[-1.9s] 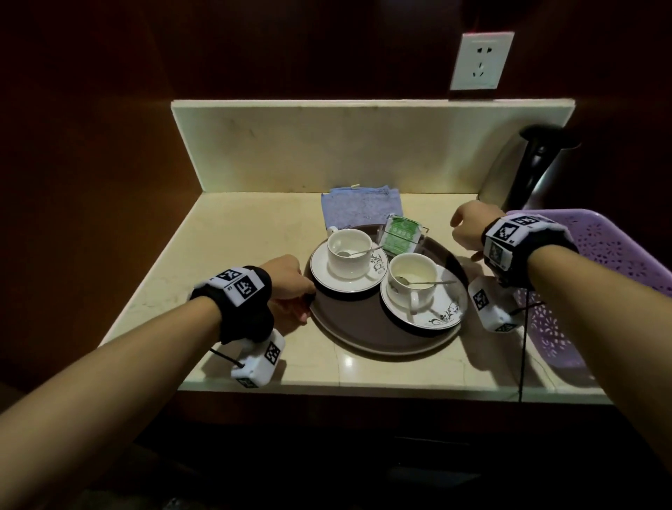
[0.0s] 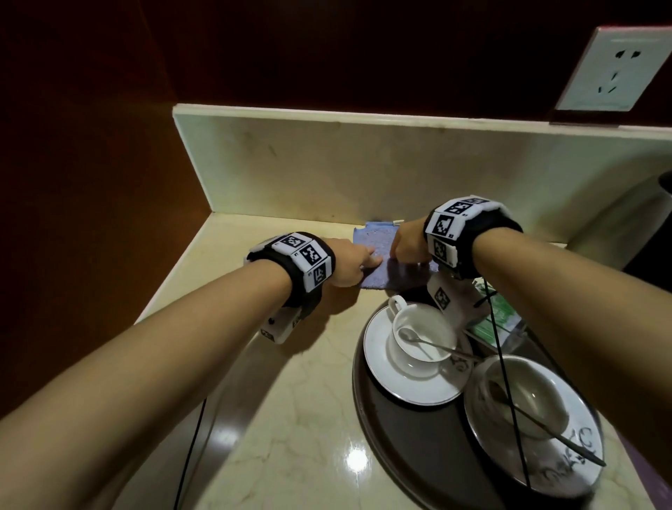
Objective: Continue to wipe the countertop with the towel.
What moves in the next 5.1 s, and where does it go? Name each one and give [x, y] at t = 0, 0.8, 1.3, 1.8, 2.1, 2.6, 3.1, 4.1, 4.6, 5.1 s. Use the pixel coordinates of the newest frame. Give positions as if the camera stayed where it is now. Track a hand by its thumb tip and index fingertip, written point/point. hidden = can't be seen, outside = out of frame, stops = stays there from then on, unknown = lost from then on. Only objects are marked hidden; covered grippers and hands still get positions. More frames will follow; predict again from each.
blue folded towel: [393, 256] [348, 266] [317, 283] [289, 330] [289, 338] [281, 358] [249, 390] [179, 443] [208, 354] [228, 273]
left hand: [357, 268]/[380, 256] [344, 268]/[338, 256] [313, 296]/[313, 257] [282, 345]/[285, 297] [276, 362]/[281, 309] [264, 384]/[271, 325] [237, 422]/[247, 363] [164, 490]/[176, 418] [198, 384]/[197, 339] [221, 299]/[218, 268]

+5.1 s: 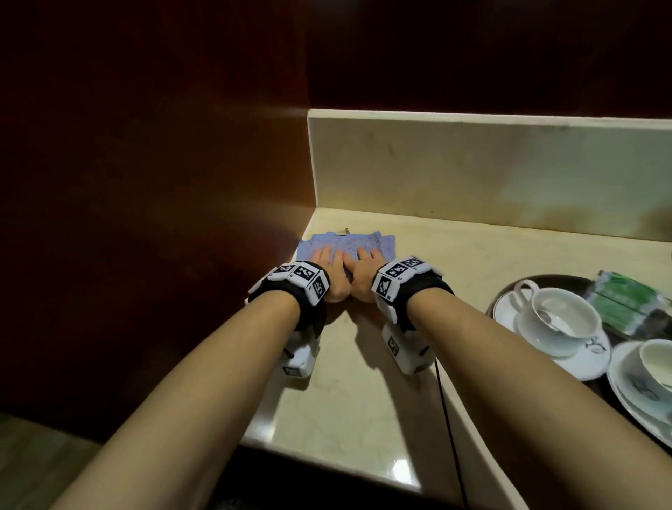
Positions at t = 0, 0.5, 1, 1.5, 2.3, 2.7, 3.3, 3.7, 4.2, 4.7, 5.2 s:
blue folded towel: [344, 260] [354, 230] [387, 231] [408, 254] [384, 344] [351, 372] [319, 330] [331, 274] [345, 232] [363, 234] [403, 252]
left hand: [341, 282]/[332, 255] [355, 248]/[345, 225] [386, 248]/[377, 226] [404, 279]/[399, 248] [382, 377]/[372, 330] [344, 414]/[336, 359] [313, 355]/[301, 316] [331, 292]/[315, 266] [342, 247]/[333, 227] [358, 249]/[343, 218] [400, 261]/[400, 237]
right hand: [345, 280]/[343, 250] [354, 244]/[353, 225] [388, 247]/[390, 224] [401, 279]/[412, 245] [376, 389]/[388, 340] [332, 432]/[350, 371] [307, 375]/[312, 324] [327, 301]/[325, 267] [345, 241]/[345, 235] [355, 252]/[365, 220] [396, 268]/[410, 238]

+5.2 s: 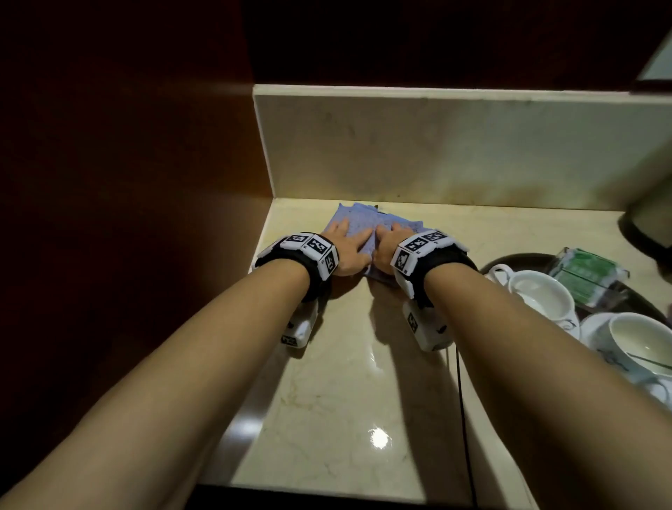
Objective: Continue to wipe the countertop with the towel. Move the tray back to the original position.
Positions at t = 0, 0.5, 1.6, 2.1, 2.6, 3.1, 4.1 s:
blue folded towel: [372, 240] [373, 275] [401, 382] [410, 407] [412, 413] stops
round brown tray with tea set: [583, 332] [583, 332] [583, 332] [583, 332] [565, 341] [553, 333] [545, 319]
left hand: [371, 253]/[368, 225] [369, 298]/[365, 263] [424, 435]/[401, 370] [438, 415]/[408, 385] [480, 338]/[453, 355] [472, 313]/[458, 330] [473, 291]/[465, 303]
right hand: [367, 258]/[378, 224] [379, 287]/[382, 256] [416, 402]/[398, 354] [448, 427]/[436, 407] [617, 433]/[636, 462] outside outside

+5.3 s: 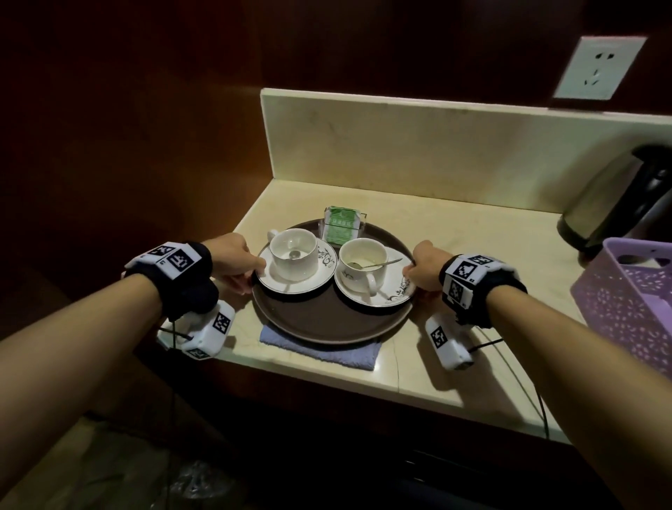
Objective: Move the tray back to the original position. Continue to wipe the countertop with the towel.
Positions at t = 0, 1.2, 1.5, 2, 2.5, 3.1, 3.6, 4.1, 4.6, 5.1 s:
blue folded towel: [320, 347] [320, 347] [320, 347] [320, 347] [331, 313] [409, 352] [438, 356] [461, 323] [475, 260] [476, 224]
round brown tray with tea set: [335, 282] [324, 223] [317, 221] [308, 219] stops
left hand: [261, 272]/[252, 281] [271, 200]/[265, 213] [263, 191]/[260, 200] [308, 183]/[305, 188] [347, 328]/[346, 279] [437, 401]/[430, 319] [425, 389]/[437, 333] [456, 356]/[459, 306] [474, 286]/[470, 250] [476, 243]/[469, 218]
right hand: [409, 269]/[424, 258] [380, 216]/[393, 213] [373, 213]/[386, 211] [385, 221]/[382, 225] [345, 324]/[355, 294] [438, 373]/[440, 332] [472, 385]/[468, 348] [456, 334]/[471, 306] [469, 278]/[480, 249] [474, 235]/[477, 217]

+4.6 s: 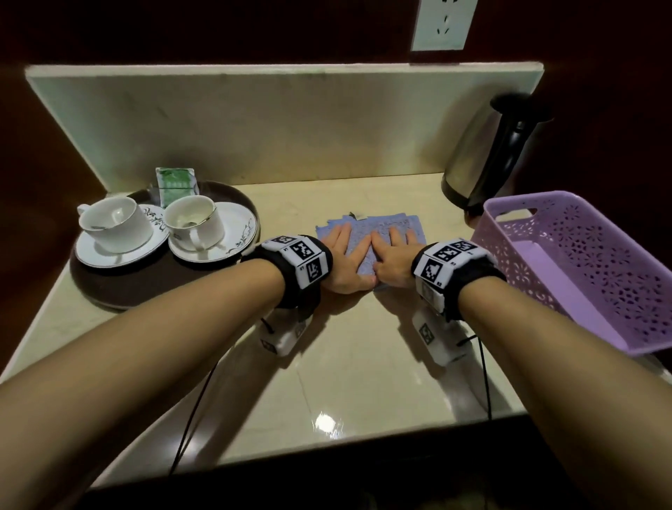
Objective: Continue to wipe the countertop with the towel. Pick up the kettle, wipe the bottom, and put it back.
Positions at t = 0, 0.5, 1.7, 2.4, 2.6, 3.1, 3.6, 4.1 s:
blue folded towel: [372, 248] [366, 205] [402, 273] [427, 323] [440, 330] [433, 321] [412, 272] [401, 233]
left hand: [377, 278]/[365, 236] [370, 226]/[358, 197] [407, 307]/[390, 264] [426, 364]/[416, 307] [443, 328]/[427, 291] [477, 355]/[454, 285] [451, 295]/[420, 243] [436, 249]/[409, 210]
right hand: [371, 267]/[375, 230] [367, 215]/[367, 193] [406, 288]/[405, 253] [434, 345]/[433, 300] [455, 324]/[442, 313] [509, 191]/[497, 196] [508, 170]/[538, 156] [494, 130]/[497, 142]

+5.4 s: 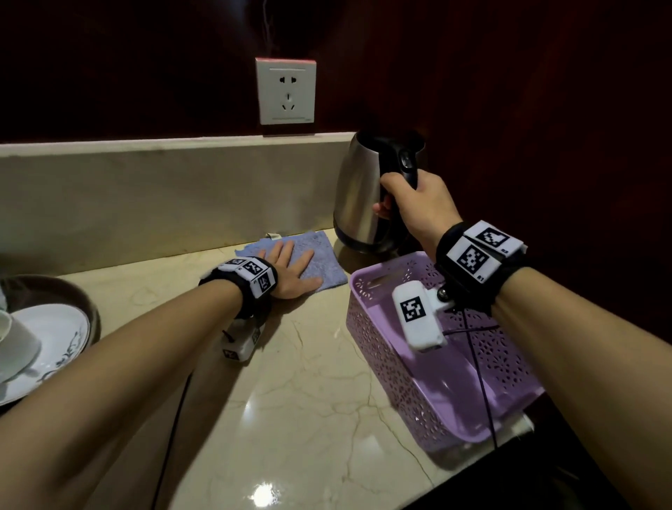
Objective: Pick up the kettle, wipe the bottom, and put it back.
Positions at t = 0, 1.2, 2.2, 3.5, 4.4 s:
blue folded towel: [294, 263] [329, 233] [334, 286] [273, 384] [224, 295]
steel kettle with black handle: [375, 193] [382, 181] [376, 194] [295, 223] [262, 192]
left hand: [321, 280]/[308, 253] [362, 269]/[351, 258] [344, 318]/[359, 288] [282, 424]/[301, 372] [159, 242]/[226, 238]
right hand: [384, 177]/[385, 189] [398, 156]/[401, 171] [388, 184]/[388, 198] [308, 219]/[312, 228] [289, 173]/[297, 197]

